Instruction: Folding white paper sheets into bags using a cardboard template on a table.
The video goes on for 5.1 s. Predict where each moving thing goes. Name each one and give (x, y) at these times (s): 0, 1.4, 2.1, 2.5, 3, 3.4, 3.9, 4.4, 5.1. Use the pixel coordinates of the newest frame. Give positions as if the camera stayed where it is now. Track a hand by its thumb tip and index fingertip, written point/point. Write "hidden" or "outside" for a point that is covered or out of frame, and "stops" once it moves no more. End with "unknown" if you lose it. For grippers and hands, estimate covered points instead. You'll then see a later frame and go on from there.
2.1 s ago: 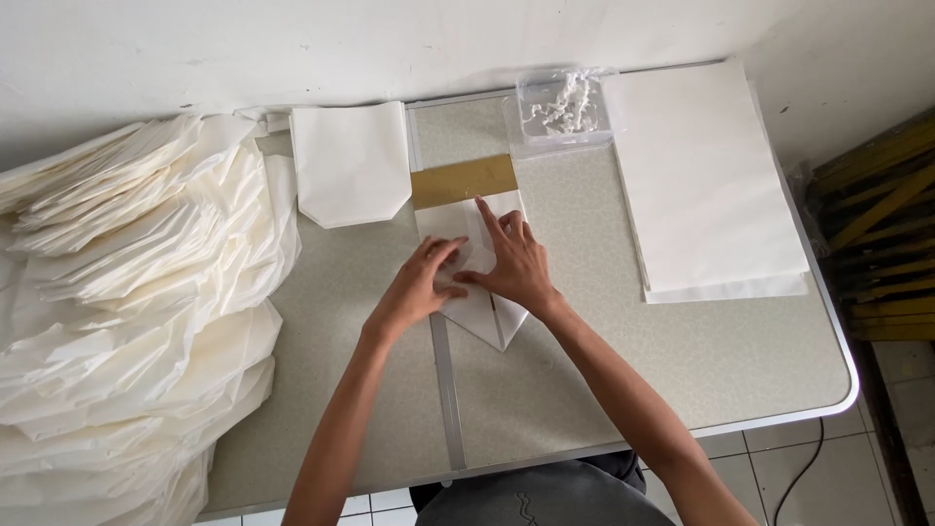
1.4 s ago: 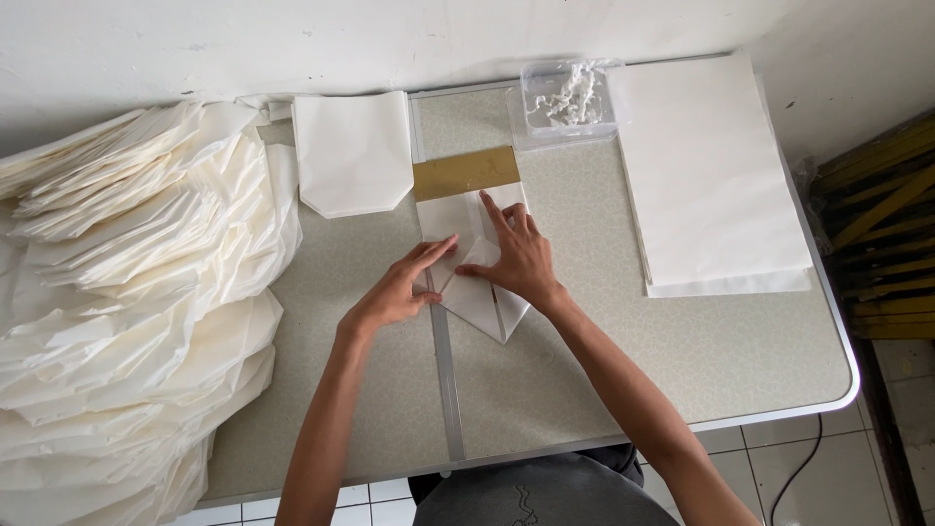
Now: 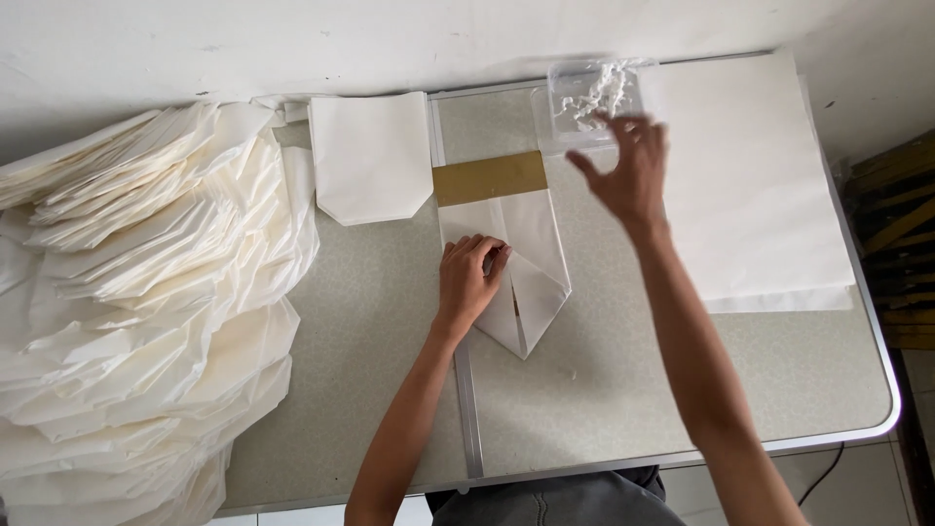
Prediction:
left hand: (509, 249)/(504, 251) (511, 245)/(506, 249) (512, 246)/(505, 251) (510, 244)/(503, 249) (508, 245)/(504, 246) (511, 244)/(504, 247) (508, 245)/(504, 248) (495, 269)/(496, 243) (487, 297)/(492, 281)
right hand: (568, 154)/(597, 110) (538, 263)/(517, 257) (546, 262)/(523, 264) (548, 262)/(523, 263) (537, 265)/(508, 272) (542, 264)/(512, 266) (555, 259)/(531, 232) (536, 282)/(532, 226) (538, 286)/(526, 233)

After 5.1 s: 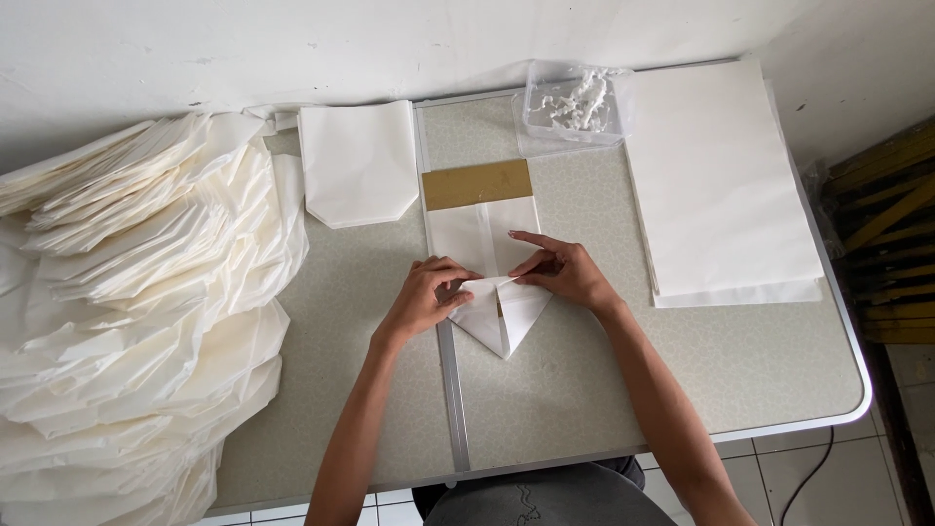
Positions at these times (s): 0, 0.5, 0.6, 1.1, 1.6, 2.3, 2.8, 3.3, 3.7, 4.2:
left hand: (473, 295)/(478, 280) (478, 296)/(475, 291) (484, 289)/(480, 285) (511, 307)/(491, 284) (515, 312)/(485, 286) (480, 281)/(490, 270) (495, 284)/(491, 265) (495, 326)/(489, 288) (492, 296)/(489, 280) (488, 309)/(492, 281)
right hand: (522, 284)/(510, 233) (523, 289)/(507, 244) (524, 290)/(506, 244) (522, 278)/(506, 235) (518, 282)/(511, 225) (509, 295)/(510, 231) (507, 285)/(499, 242) (511, 323)/(498, 271) (511, 345)/(504, 270) (524, 298)/(523, 252)

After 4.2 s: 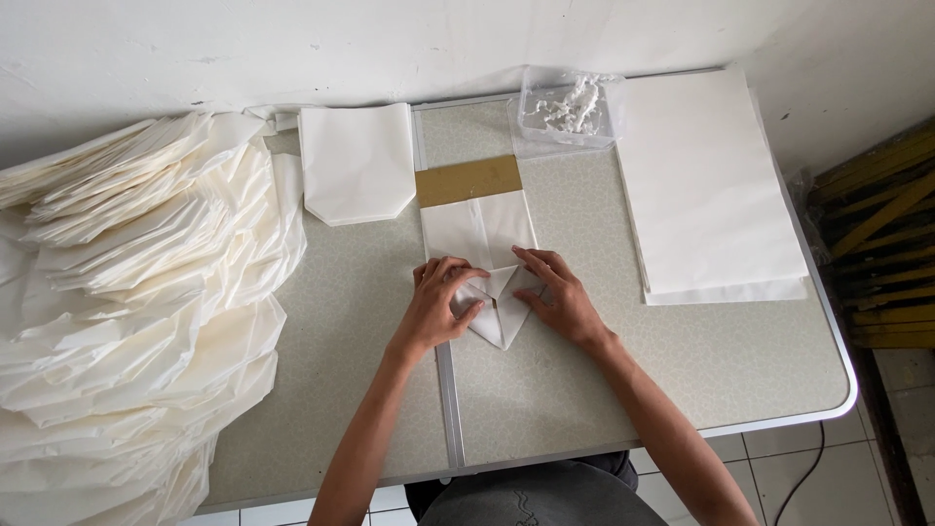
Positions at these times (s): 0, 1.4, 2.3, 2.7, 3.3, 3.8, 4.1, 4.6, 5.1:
left hand: (482, 305)/(486, 278) (474, 259)/(467, 265) (469, 268)/(468, 266) (470, 270)/(469, 265) (468, 293)/(471, 273) (465, 293)/(479, 283) (486, 288)/(479, 277) (499, 299)/(486, 268) (500, 304)/(480, 279)
right hand: (518, 294)/(516, 249) (500, 263)/(503, 221) (503, 265)/(500, 236) (504, 268)/(502, 238) (511, 274)/(502, 245) (511, 281)/(502, 241) (512, 283)/(502, 244) (507, 281)/(504, 231) (506, 280)/(503, 226)

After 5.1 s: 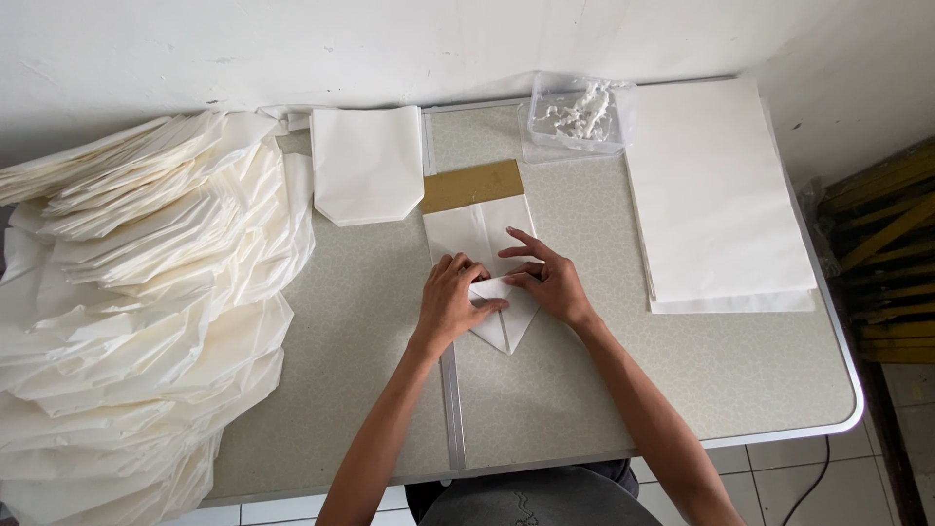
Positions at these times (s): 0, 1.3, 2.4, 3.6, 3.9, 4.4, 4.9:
left hand: (506, 306)/(486, 281) (479, 274)/(487, 277) (506, 350)/(484, 281) (499, 353)/(490, 321) (486, 343)/(485, 340) (483, 334)/(486, 332) (480, 342)/(477, 341)
right hand: (512, 282)/(510, 229) (497, 301)/(492, 242) (508, 349)/(506, 270) (526, 328)/(508, 302) (523, 331)/(513, 315) (517, 331)/(508, 316) (518, 337)/(515, 322)

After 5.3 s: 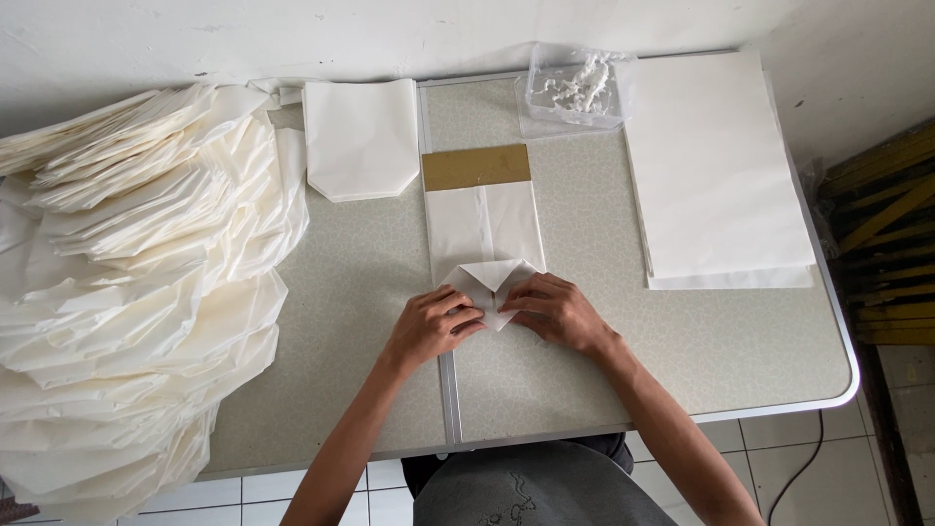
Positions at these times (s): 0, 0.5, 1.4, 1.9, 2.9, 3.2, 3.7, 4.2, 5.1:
left hand: (483, 322)/(479, 318) (482, 318)/(478, 318) (482, 318)/(487, 288) (477, 301)/(473, 299) (483, 289)/(472, 297) (483, 287)/(473, 294) (485, 277)/(467, 258) (491, 285)/(471, 256) (487, 257)/(486, 260)
right hand: (510, 316)/(504, 309) (504, 326)/(497, 326) (507, 308)/(496, 270) (514, 306)/(501, 276) (504, 294)/(503, 250) (502, 289)/(500, 252) (492, 276)/(499, 245) (493, 275)/(497, 224) (510, 260)/(502, 228)

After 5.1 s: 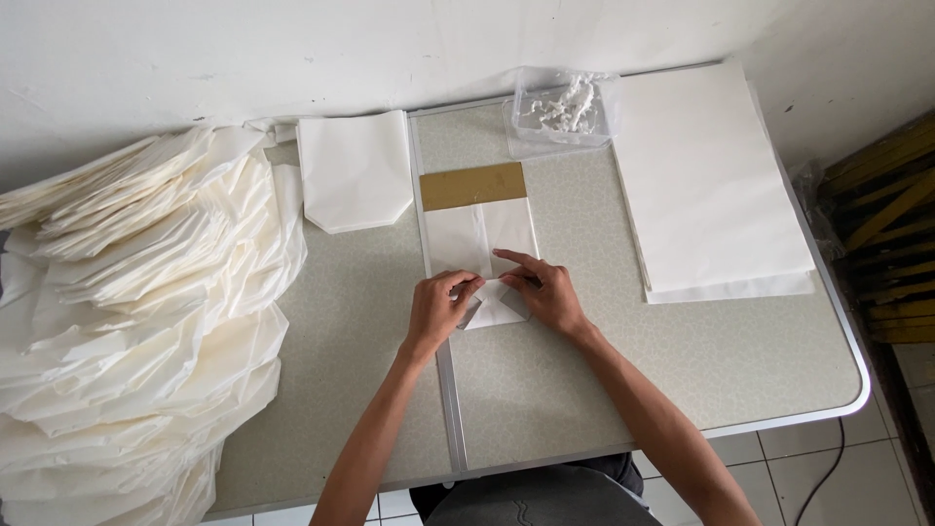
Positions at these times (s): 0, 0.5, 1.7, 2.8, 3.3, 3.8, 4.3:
left hand: (483, 279)/(483, 282) (465, 318)/(474, 278) (480, 322)/(475, 262) (485, 316)/(484, 269) (462, 311)/(469, 260) (457, 327)/(469, 264) (455, 331)/(465, 256)
right hand: (507, 281)/(497, 250) (516, 313)/(497, 256) (485, 310)/(491, 251) (490, 317)/(491, 251) (513, 315)/(500, 247) (495, 311)/(498, 247) (495, 311)/(496, 250)

